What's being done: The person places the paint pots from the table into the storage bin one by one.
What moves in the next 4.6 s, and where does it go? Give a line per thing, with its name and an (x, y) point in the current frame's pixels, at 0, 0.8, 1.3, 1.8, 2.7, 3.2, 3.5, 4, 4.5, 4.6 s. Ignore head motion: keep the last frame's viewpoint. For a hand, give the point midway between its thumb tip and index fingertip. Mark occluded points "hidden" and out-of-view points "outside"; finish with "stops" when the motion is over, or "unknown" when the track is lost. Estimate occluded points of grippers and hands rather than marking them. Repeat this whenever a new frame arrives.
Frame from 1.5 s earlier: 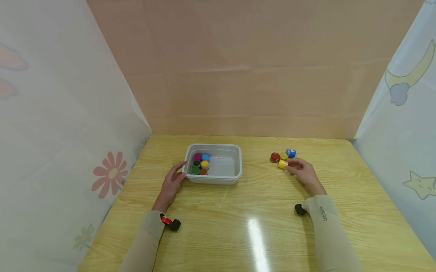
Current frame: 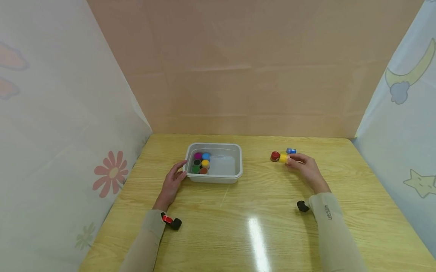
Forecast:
bright yellow paint pot: (285, 159) (261, 150) (239, 150) (222, 150) (214, 151) (215, 157) stops
right hand: (293, 158) (270, 149) (245, 148) (228, 148) (219, 150) (218, 155) stops

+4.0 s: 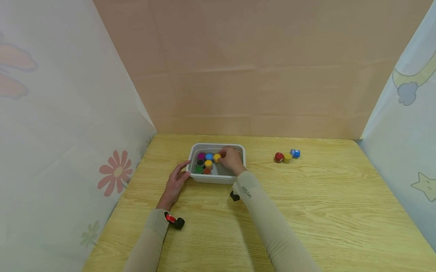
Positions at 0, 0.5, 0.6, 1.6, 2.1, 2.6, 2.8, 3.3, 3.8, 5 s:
right hand: (221, 158) (221, 158) (221, 157) (277, 148) (280, 158) (278, 157) (276, 154) (278, 149) stops

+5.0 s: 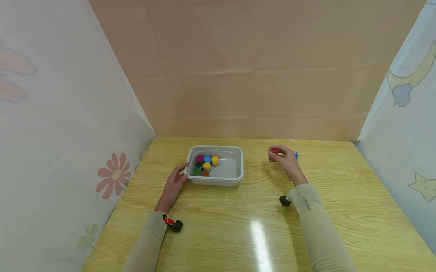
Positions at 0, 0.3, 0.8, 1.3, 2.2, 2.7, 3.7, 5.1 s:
red paint pot: (274, 151) (272, 150) (267, 146) (256, 144) (225, 151) (220, 157) (216, 163) (215, 167)
right hand: (274, 150) (273, 150) (267, 147) (255, 145) (224, 152) (218, 158) (215, 166) (216, 167)

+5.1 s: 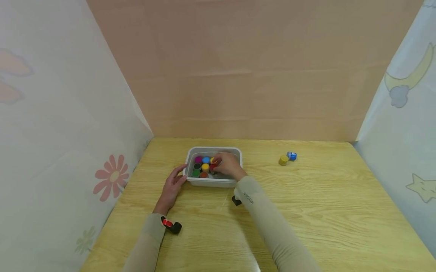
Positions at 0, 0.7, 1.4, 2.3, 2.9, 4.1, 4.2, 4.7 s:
ochre paint pot: (283, 160) (282, 161) (282, 161) (279, 155) (274, 148) (247, 151) (245, 151) (233, 157)
right hand: (215, 168) (263, 148) (283, 162) (279, 153) (275, 145) (252, 148) (250, 149) (236, 155)

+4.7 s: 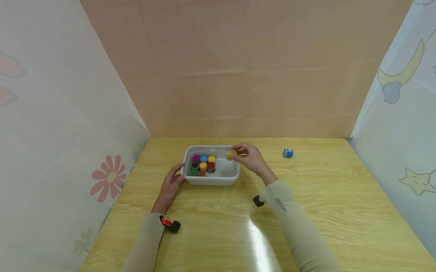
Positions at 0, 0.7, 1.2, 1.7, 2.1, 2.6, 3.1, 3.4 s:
ochre paint pot: (231, 155) (213, 168) (212, 172) stops
right hand: (234, 153) (214, 170) (212, 175) (212, 175) (211, 175) (212, 174) (214, 163) (230, 154)

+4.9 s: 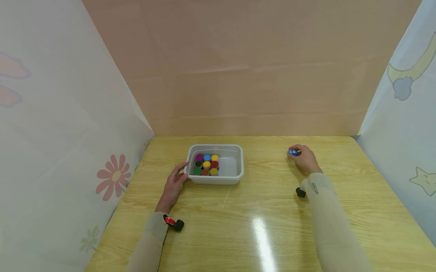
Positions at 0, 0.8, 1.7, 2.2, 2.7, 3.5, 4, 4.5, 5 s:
dark blue paint pot: (293, 153) (294, 152) (283, 147) (274, 146) (263, 143) (248, 144) (240, 143) (232, 146) (226, 150)
right hand: (294, 153) (295, 151) (286, 147) (277, 145) (266, 143) (253, 143) (244, 141) (236, 144) (229, 149)

